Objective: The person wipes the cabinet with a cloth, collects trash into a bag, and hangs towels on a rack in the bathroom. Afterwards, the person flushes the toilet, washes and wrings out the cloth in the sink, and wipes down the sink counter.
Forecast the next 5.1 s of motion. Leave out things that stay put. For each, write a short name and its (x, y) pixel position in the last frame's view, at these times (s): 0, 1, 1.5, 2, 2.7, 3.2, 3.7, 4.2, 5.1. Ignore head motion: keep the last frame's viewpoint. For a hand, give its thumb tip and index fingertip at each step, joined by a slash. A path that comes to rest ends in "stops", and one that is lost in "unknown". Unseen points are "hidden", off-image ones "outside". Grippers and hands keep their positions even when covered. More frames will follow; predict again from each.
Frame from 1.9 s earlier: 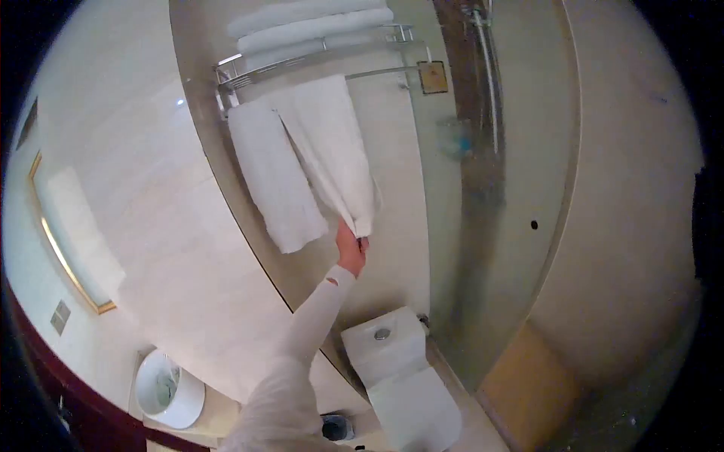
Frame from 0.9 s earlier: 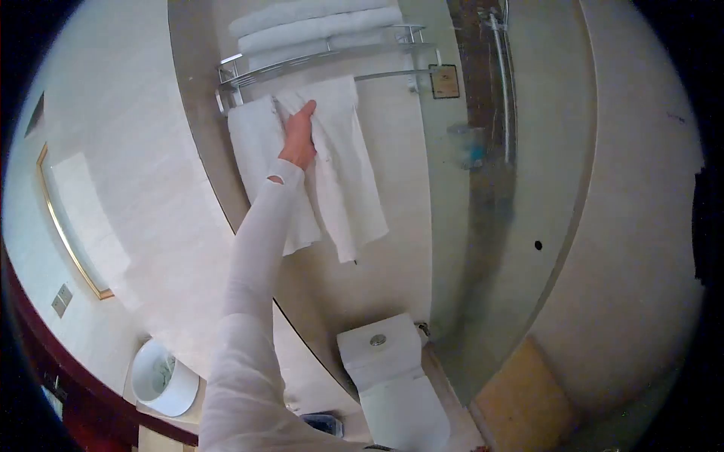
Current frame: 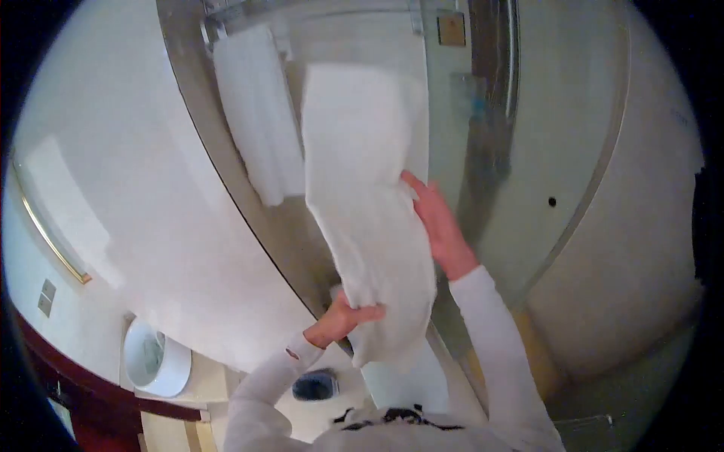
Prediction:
white hand towel: (368, 215) (432, 283) (477, 271) (479, 286) (442, 381) (432, 419) (427, 388) (457, 375) (444, 327)
left hand: (375, 299)/(374, 273) (409, 292)/(420, 268) (473, 314)/(492, 288) (457, 315)/(454, 299) (375, 395)/(360, 375) (341, 434)/(379, 427) (351, 388)/(373, 380) (374, 356)/(423, 358) (427, 353)/(423, 332)
right hand: (426, 183)/(400, 176) (448, 232)/(452, 226) (463, 240)/(475, 222) (489, 253)/(498, 238) (518, 399)/(518, 394) (511, 431)/(501, 434) (530, 390)/(530, 388) (460, 314)/(468, 300) (461, 326)/(476, 310)

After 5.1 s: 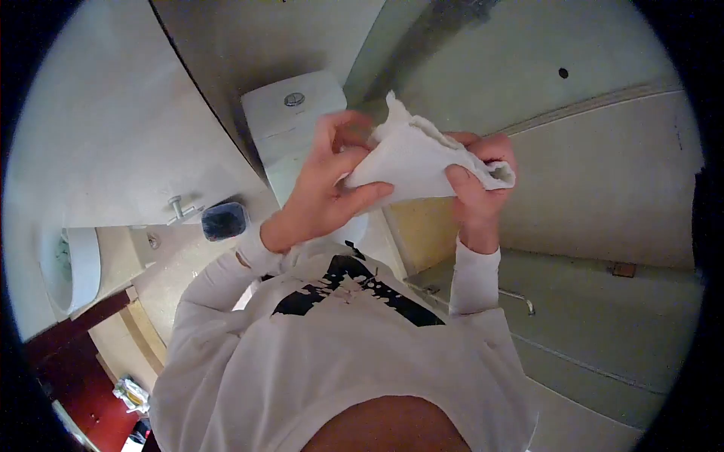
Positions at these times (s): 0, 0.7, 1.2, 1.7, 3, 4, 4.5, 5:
white hand towel: (419, 160) (476, 124) (488, 121) (480, 70) hidden hidden hidden hidden
left hand: (387, 192)/(384, 161) (379, 177)/(376, 154) (352, 200)/(355, 187) (291, 177)/(280, 159) unknown
right hand: (445, 166)/(469, 150) (602, 74)/(611, 52) unknown

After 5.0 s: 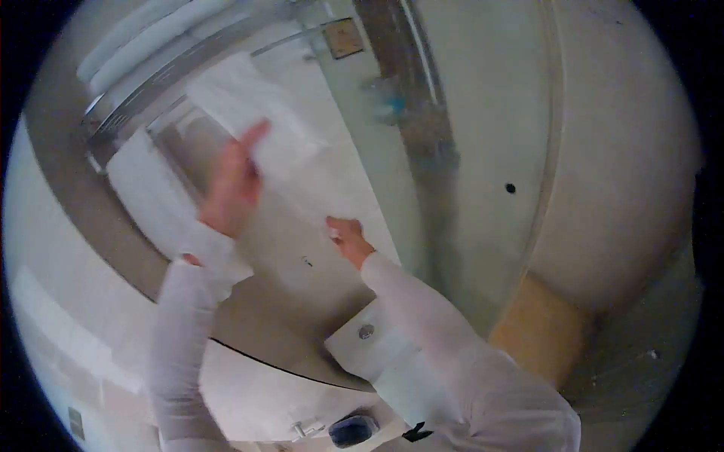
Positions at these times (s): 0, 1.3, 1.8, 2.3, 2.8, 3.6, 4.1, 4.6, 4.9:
white hand towel: (269, 130) (268, 151) hidden hidden hidden hidden hidden hidden hidden
left hand: (259, 134)/(264, 133) (137, 132)/(135, 118) unknown
right hand: (327, 219)/(331, 220) (326, 194)/(328, 184) unknown

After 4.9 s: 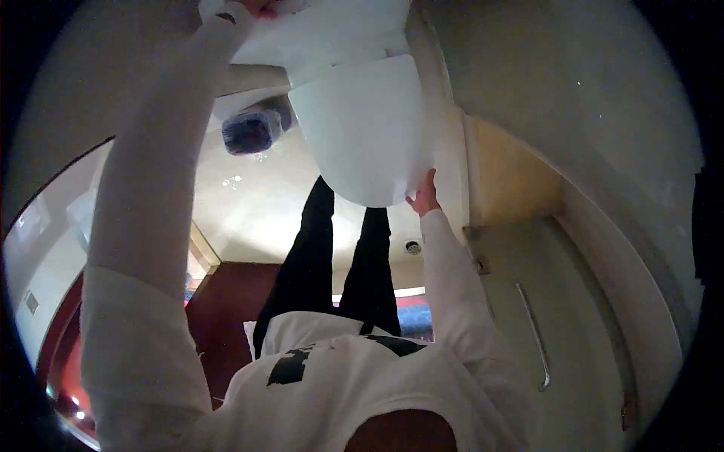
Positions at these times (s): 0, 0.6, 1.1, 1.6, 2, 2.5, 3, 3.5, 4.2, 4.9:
white toilet lid: (362, 130) (396, 98) outside stops
left hand: outside outside outside outside outside (273, 261)/(274, 268) (283, 306)/(283, 302) (280, 314)/(282, 309) (261, 308)/(265, 302) (243, 320)/(249, 315)
right hand: (433, 169)/(424, 173) (481, 146)/(479, 148) (518, 34)/(509, 34) (421, 248)/(416, 251) (438, 254)/(435, 252) (477, 227)/(478, 233) (451, 192)/(451, 199) (200, 252)/(210, 254) (71, 234)/(66, 230) (83, 160)/(82, 155)

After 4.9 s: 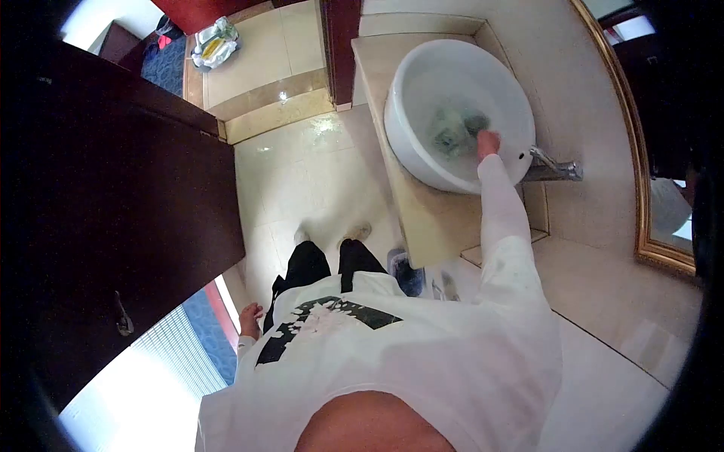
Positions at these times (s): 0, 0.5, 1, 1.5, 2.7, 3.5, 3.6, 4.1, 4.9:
light green cloth: (455, 130) (452, 139) (447, 110) (444, 95) (445, 82) (460, 91) (459, 88) (449, 64) (451, 96)
left hand: (254, 304)/(257, 305) (241, 202)/(244, 205) (385, 41)/(393, 47) (432, 69)/(433, 73) (440, 92)/(450, 89) (442, 67)/(447, 63) (447, 60)/(448, 67) (446, 82)/(457, 81) (414, 95)/(435, 88)
right hand: (472, 133)/(477, 133) (480, 146)/(481, 146) (500, 140)/(509, 144) (456, 113)/(459, 110) (454, 80)/(461, 91) (478, 132)/(491, 140) (462, 129)/(477, 134) (464, 68)/(470, 68) (470, 129)/(480, 137)

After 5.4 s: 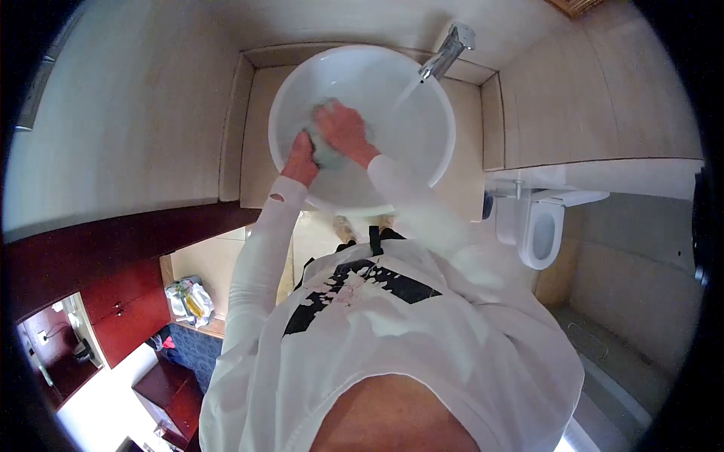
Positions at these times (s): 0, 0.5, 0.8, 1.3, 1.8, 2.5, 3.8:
light green cloth: (324, 141) (332, 124) (305, 140) (339, 130) (339, 137) (351, 148) (356, 142)
left hand: (317, 131)/(322, 118) (328, 153)/(314, 124) (306, 128)/(321, 121) (324, 153)/(316, 132) (322, 128)/(331, 119) (373, 153)/(360, 157) (278, 120)/(294, 113)
right hand: (322, 118)/(325, 109) (353, 140)/(353, 131) (309, 125)/(314, 120) (368, 130)/(374, 122) (342, 110)/(348, 106) (368, 126)/(363, 123) (442, 105)/(432, 101)

